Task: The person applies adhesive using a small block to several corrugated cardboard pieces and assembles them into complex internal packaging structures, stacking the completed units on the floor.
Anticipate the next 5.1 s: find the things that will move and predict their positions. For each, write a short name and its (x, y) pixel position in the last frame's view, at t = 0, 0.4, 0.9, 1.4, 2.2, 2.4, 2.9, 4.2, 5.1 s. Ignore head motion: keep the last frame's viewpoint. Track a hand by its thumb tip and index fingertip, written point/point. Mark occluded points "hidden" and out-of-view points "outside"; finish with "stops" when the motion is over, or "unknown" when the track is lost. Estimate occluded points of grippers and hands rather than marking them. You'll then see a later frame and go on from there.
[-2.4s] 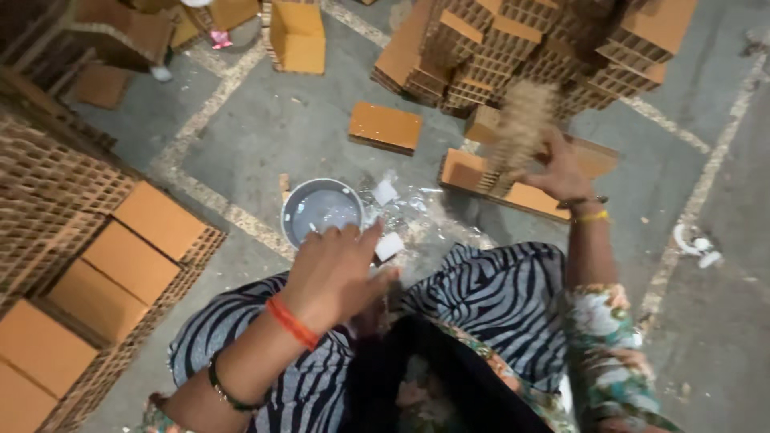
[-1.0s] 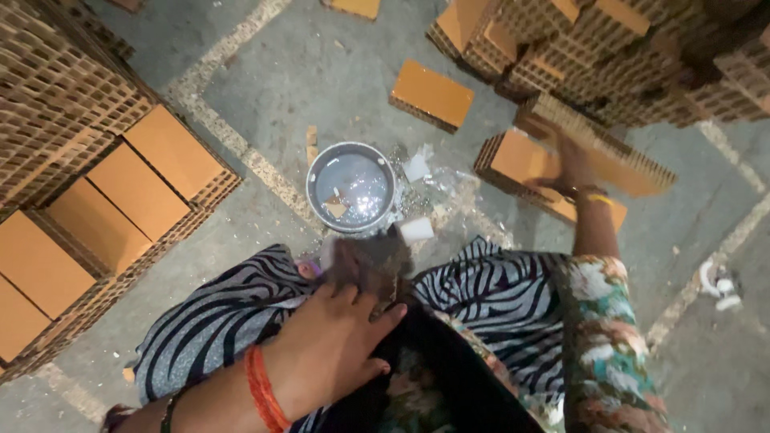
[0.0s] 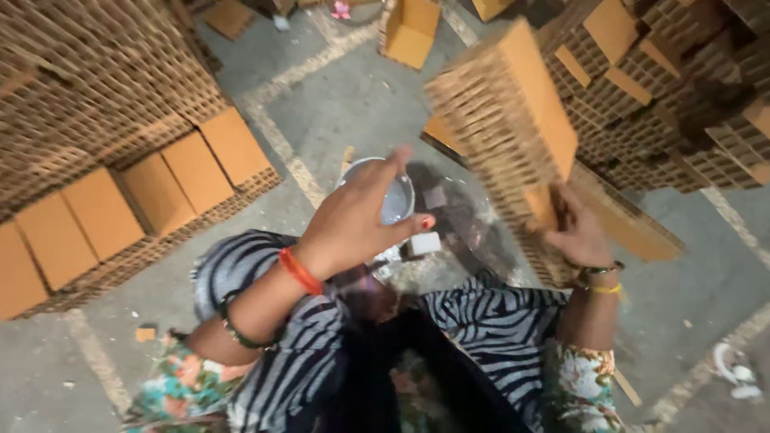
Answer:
long honeycomb cardboard strip: (511, 180) (350, 267) (389, 304) (361, 319) (363, 261) (283, 245) (202, 258) (198, 277) (178, 294)
honeycomb cardboard block: (520, 108) (424, 120) (491, 226) (506, 227) (469, 193) (210, 122) (63, 202) (49, 202) (174, 122)
honeycomb cardboard block: (442, 136) (442, 136) (442, 136) (442, 136) (442, 136) (442, 136) (442, 136) (488, 185) (196, 343)
left hand: (426, 220)/(404, 151) (414, 212)/(387, 135) (441, 310)/(387, 169) (448, 306)/(393, 166) (410, 280)/(382, 175) (254, 211)/(249, 189) (122, 310)/(167, 228) (118, 331)/(172, 255) (329, 248)/(305, 198)
right hand: (537, 231)/(546, 182) (499, 280)/(511, 165) (484, 300)/(505, 215) (489, 298)/(510, 215) (536, 268)/(556, 186) (465, 304)/(476, 212) (464, 153)/(462, 153) (463, 197)/(510, 163) (422, 270)/(404, 196)

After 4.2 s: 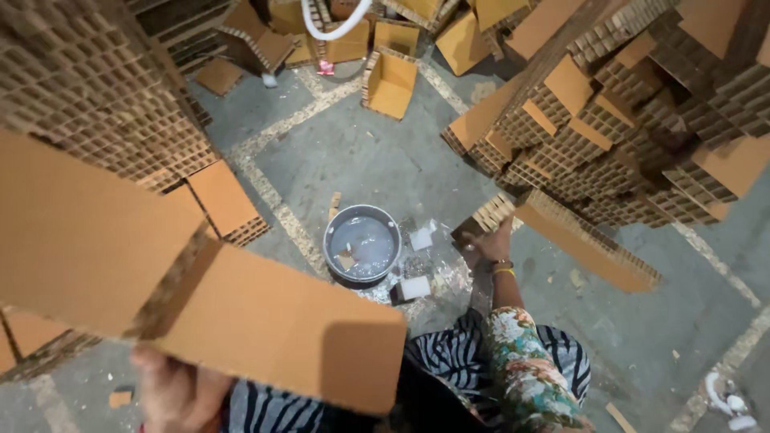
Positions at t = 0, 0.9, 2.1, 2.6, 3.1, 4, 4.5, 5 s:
long honeycomb cardboard strip: (211, 307) (284, 257) (262, 264) (259, 268) (247, 269) (269, 226) (113, 306) outside
honeycomb cardboard block: (84, 235) (210, 156) (161, 160) (155, 166) (118, 164) (166, 108) (42, 174) outside
honeycomb cardboard block: (484, 220) outside (195, 362) (226, 346) (325, 289) (138, 326) outside outside
left hand: (136, 357)/(187, 286) (335, 279)/(313, 232) (325, 277)/(300, 234) (318, 281)/(293, 236) (247, 299)/(264, 232) (93, 406)/(139, 336) outside outside
right hand: (461, 232)/(505, 200) (423, 299)/(406, 230) (419, 305)/(404, 234) (418, 312)/(402, 237) (578, 326)/(531, 216) (283, 308)/(227, 340) outside outside/(195, 331)

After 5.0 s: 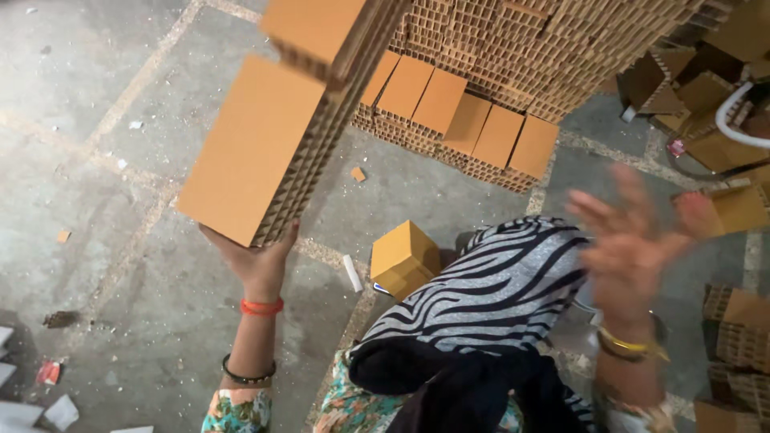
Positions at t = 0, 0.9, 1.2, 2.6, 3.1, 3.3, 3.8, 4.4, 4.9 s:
long honeycomb cardboard strip: (337, 102) (322, 175) (325, 176) (337, 169) (339, 179) (347, 170) stops
honeycomb cardboard block: (315, 24) (326, 132) (325, 136) (346, 130) (347, 139) (356, 135) stops
honeycomb cardboard block: (255, 150) (293, 203) (295, 211) (312, 198) (316, 201) (318, 200) (318, 200) (318, 200) hidden
left hand: (293, 223)/(213, 207) (308, 240)/(258, 225) (314, 236)/(270, 225) (303, 225)/(267, 195) (314, 242)/(297, 196) (314, 243)/(298, 195) (317, 244)/(298, 195) (324, 235)/(306, 186) (387, 208)/(381, 171)
right hand: (616, 229)/(664, 179) (624, 307)/(676, 302) (624, 309)/(665, 304) (627, 318)/(661, 308) (620, 323)/(649, 313) (620, 322)/(650, 316) (628, 320)/(656, 308) (633, 331)/(674, 325) (597, 319)/(636, 306)

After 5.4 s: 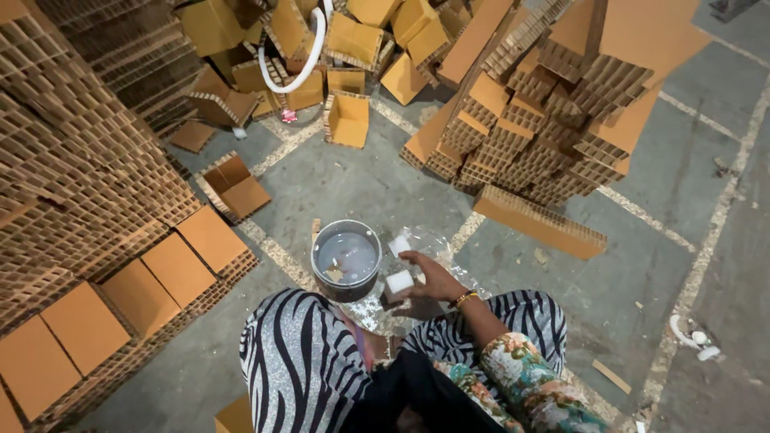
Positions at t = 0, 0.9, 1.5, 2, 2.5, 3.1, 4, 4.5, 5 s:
white foam applicator block: (398, 284) (399, 282) (417, 274) (408, 214) (344, 216) (381, 192) (374, 218) (436, 196) (438, 226)
honeycomb cardboard block: hidden hidden hidden (113, 78) (192, 320) (241, 314) (177, 193) (326, 141) (370, 170)
left hand: (193, 411)/(163, 402) (232, 299)/(230, 291) (94, 60)/(60, 26) (81, 143)/(54, 139) (181, 369)/(169, 349) (171, 338)/(167, 308) (133, 247)/(198, 179) (313, 153)/(323, 144) (355, 168)/(363, 155)
right hand: (406, 293)/(403, 256) (411, 292)/(405, 271) (428, 279)/(431, 274) (419, 230)/(421, 221) (356, 236)/(356, 209) (369, 216)/(376, 206) (391, 239)/(396, 212) (424, 215)/(414, 199) (389, 235)/(415, 210)

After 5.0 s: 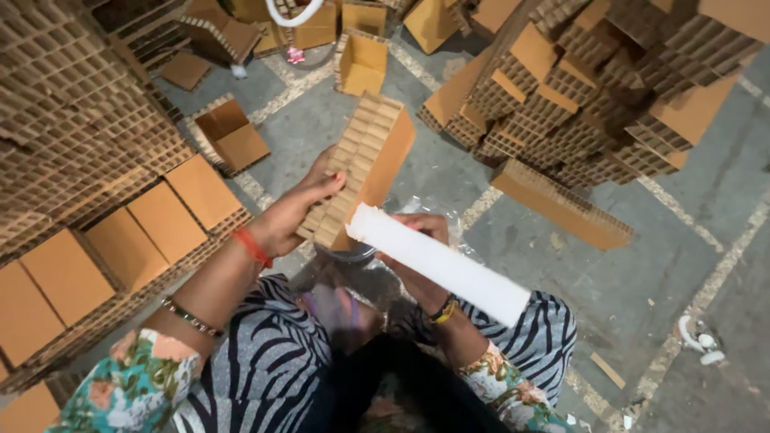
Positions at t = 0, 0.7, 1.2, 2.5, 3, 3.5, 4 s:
white foam applicator block: (439, 265) (475, 196) (446, 253) (453, 254) (484, 195) (419, 234) (452, 216)
honeycomb cardboard block: (359, 171) (310, 177) (295, 174) (317, 203) (304, 205) (259, 159) (293, 199)
left hand: (339, 172)/(351, 148) (351, 177)/(359, 157) (325, 162)/(353, 168) (345, 185)/(364, 199) (332, 179)/(358, 196) (284, 140)/(316, 145) (328, 171)/(341, 170)
right hand: (380, 247)/(411, 220) (409, 194)/(419, 171) (393, 227)/(405, 202) (403, 236)/(414, 217) (425, 192)/(440, 176) (363, 253)/(383, 224) (392, 224)/(403, 200)

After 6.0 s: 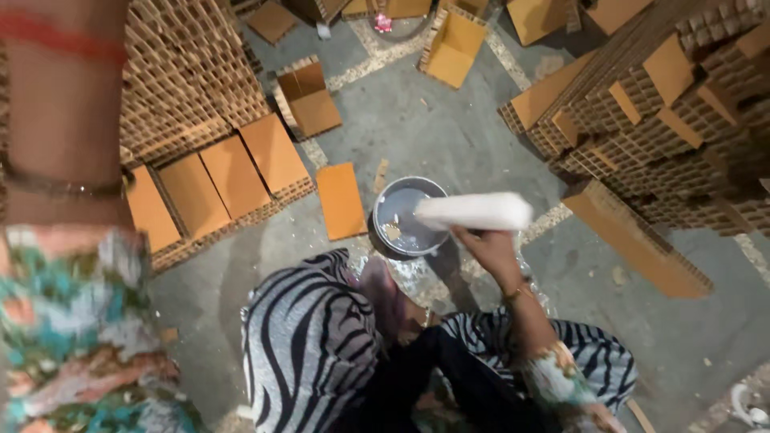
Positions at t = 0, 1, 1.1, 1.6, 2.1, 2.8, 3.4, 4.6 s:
white foam applicator block: (473, 213) (442, 192) (448, 193) (574, 194) (537, 252) (510, 262) (664, 224) (596, 221)
honeycomb cardboard block: hidden (345, 89) (362, 86) (426, 155) (432, 179) (430, 167) (466, 239) (467, 185)
left hand: outside (351, 150)/(317, 77) (359, 139)/(313, 66) (408, 208)/(388, 174) (419, 173)/(424, 144) (419, 164)/(426, 142) (481, 235)/(471, 203) (478, 166)/(478, 149)
right hand: (454, 230)/(459, 214) (444, 214)/(456, 189) (452, 217)/(463, 189) (524, 204)/(535, 188) (470, 240)/(500, 211) (467, 231)/(485, 210) (590, 202)/(601, 187) (529, 204)/(545, 190)

